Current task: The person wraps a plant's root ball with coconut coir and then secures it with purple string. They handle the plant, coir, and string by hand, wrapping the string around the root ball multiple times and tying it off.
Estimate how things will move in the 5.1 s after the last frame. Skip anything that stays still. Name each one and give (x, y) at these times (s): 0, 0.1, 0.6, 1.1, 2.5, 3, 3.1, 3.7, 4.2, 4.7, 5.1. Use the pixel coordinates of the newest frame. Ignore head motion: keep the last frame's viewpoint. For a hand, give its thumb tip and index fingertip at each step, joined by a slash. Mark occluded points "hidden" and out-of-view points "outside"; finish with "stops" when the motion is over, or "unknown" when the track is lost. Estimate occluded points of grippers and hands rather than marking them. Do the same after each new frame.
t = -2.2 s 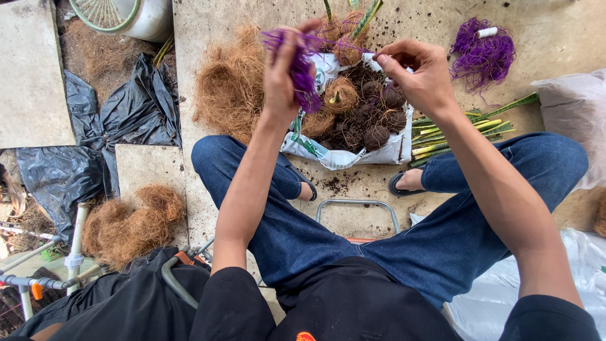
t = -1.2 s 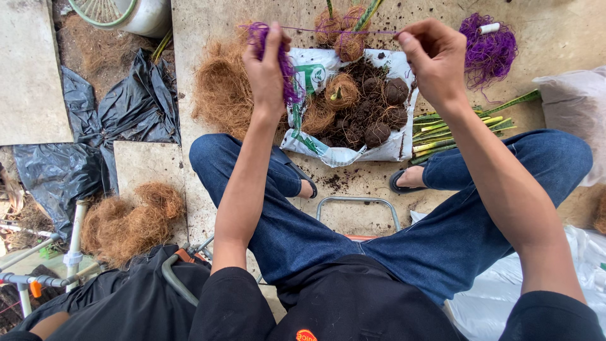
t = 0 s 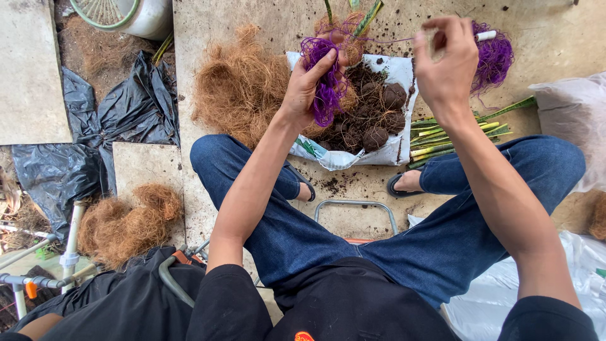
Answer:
small tangled bundle of purple string: (324, 81) (327, 82) (326, 88) (326, 87) (307, 75) (329, 88) (324, 85) (322, 86) (326, 89) (328, 99) (328, 115)
left hand: (332, 54)/(339, 37) (339, 61)/(344, 46) (345, 71)/(346, 56) (345, 73)/(345, 54) (309, 46)/(311, 31) (345, 64)/(348, 56) (338, 56)/(342, 51) (341, 62)/(345, 55) (340, 66)/(345, 62) (337, 61)/(339, 60) (351, 73)/(359, 82)
right hand: (418, 33)/(436, 19) (397, 51)/(419, 17) (399, 50)/(391, 49) (475, 29)/(461, 48) (412, 53)/(403, 64) (362, 72)/(357, 68) (374, 64)/(367, 64) (403, 47)/(395, 52) (372, 62)/(370, 61) (400, 43)/(398, 48) (391, 50)/(389, 53)

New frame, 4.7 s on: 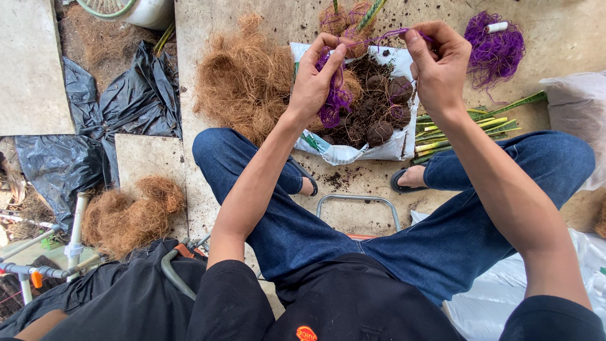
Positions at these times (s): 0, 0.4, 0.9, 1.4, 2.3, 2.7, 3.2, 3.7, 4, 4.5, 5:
small tangled bundle of purple string: (333, 93) (333, 110) (334, 116) (334, 112) (340, 121) (339, 118) (341, 119) (340, 118) (339, 116) (346, 117) (348, 116)
left hand: (344, 53)/(345, 52) (358, 66)/(366, 76) (364, 74)/(373, 82) (336, 48)/(356, 36) (357, 70)/(371, 54) (356, 69)/(365, 71) (364, 75)/(370, 69) (366, 76)/(370, 71) (364, 74)/(367, 70) (369, 76)/(372, 69) (368, 77)/(373, 72)
right hand: (410, 35)/(408, 40) (401, 42)/(398, 46) (418, 34)/(414, 44) (438, 42)/(423, 29) (384, 68)/(376, 47) (373, 88)/(361, 68) (370, 85)/(373, 51) (401, 58)/(378, 71) (389, 64)/(393, 65) (380, 81)/(385, 83) (380, 78)/(384, 78)

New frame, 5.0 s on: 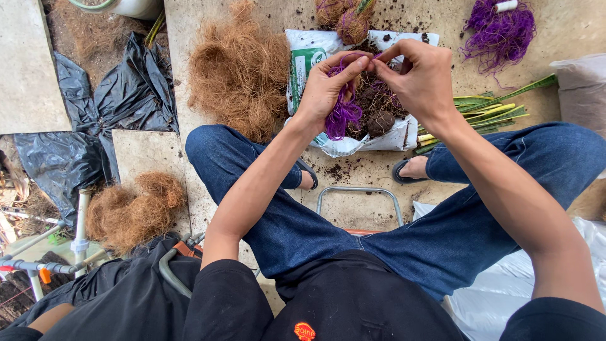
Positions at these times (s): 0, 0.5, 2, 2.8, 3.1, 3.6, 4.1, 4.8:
left hand: (364, 63)/(369, 57) (368, 66)/(375, 59) (371, 68)/(374, 64) (365, 63)/(371, 73) (366, 60)/(374, 71) (364, 58)/(372, 67) (368, 61)/(377, 69) (372, 64)/(377, 51)
right hand: (377, 63)/(381, 63) (391, 52)/(395, 46) (382, 51)/(370, 56) (379, 67)/(382, 64) (377, 66)/(388, 60) (375, 60)/(371, 39) (382, 57)/(388, 53) (383, 49)/(390, 48)

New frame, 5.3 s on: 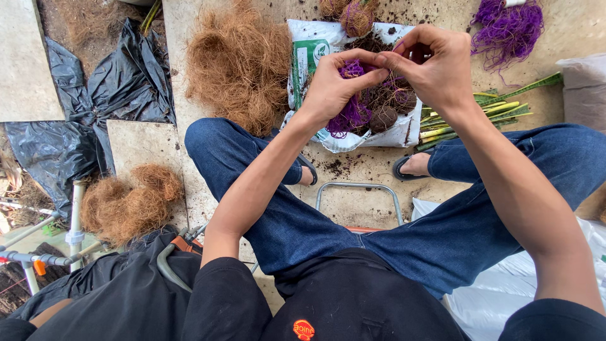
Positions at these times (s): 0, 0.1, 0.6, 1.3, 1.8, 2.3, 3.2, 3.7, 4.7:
small tangled bundle of purple string: (351, 102) (352, 103) (351, 101) (350, 100) (351, 103) (355, 104) (364, 103) (364, 104) (356, 101)
left hand: (385, 75)/(387, 61) (385, 75)/(387, 63) (376, 62)/(378, 55) (374, 63)/(379, 51) (375, 65)/(382, 55) (380, 71)/(384, 56) (385, 67)/(388, 55) (388, 73)/(391, 63) (385, 68)/(386, 58)
right hand: (385, 52)/(397, 53) (382, 54)/(396, 54) (393, 64)/(393, 64) (386, 63)/(388, 61) (388, 64)/(390, 59) (389, 64)/(392, 62) (392, 62)/(393, 56) (397, 78)/(400, 72) (410, 56)/(402, 55)

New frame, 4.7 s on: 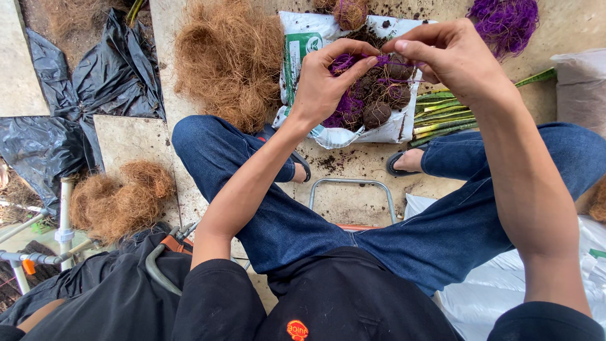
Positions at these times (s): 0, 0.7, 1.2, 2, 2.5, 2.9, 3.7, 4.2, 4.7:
small tangled bundle of purple string: (344, 97) (345, 93) (343, 92) (342, 88) (344, 87) (337, 83) (303, 70) (332, 85) (310, 77)
single strand of purple string: hidden hidden hidden hidden hidden (399, 21) (387, 19) (385, 15) (383, 10)
left hand: (374, 62)/(375, 52) (373, 57)/(377, 47) (372, 59)/(374, 48) (370, 53)/(371, 40) (373, 54)/(376, 42) (358, 34)/(360, 27) (335, 33)/(332, 25) (364, 55)/(366, 46) (345, 34)/(348, 35)
right hand: (400, 49)/(392, 48) (402, 44)/(407, 44) (396, 39)/(389, 46) (392, 48)/(391, 47) (404, 29)/(401, 32) (434, 1)/(435, 7) (441, 4)/outside (365, 65)/(362, 62) outside/(487, 13)

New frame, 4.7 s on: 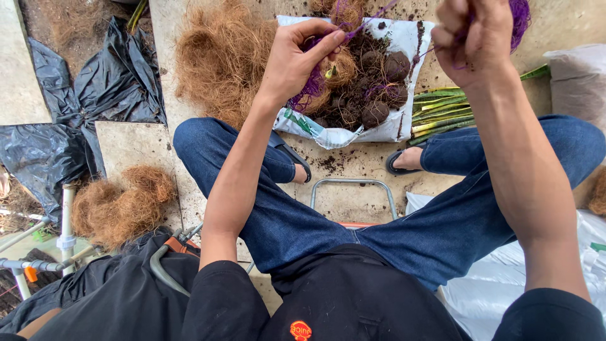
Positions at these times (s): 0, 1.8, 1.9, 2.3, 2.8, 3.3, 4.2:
small tangled bundle of purple string: (309, 81) (332, 89) (322, 83) (351, 95) (334, 70) (194, 49) (236, 63)
single strand of purple string: (377, 15) (480, 19) (461, 16) (363, 61) (355, 56) (352, 35) (376, 51)
left hand: (341, 38)/(344, 39) (334, 85)/(340, 61) (318, 69)/(325, 51) (356, 96)/(355, 69) (332, 85)/(326, 53) (239, 54)/(214, 7) (346, 51)/(338, 12)
right hand: outside/(476, 15) (508, 9)/(495, 17) (483, 9)/(473, 19) (369, 58)/(366, 67) (359, 61)/(358, 63) (356, 42)/(355, 49) (384, 51)/(381, 48)

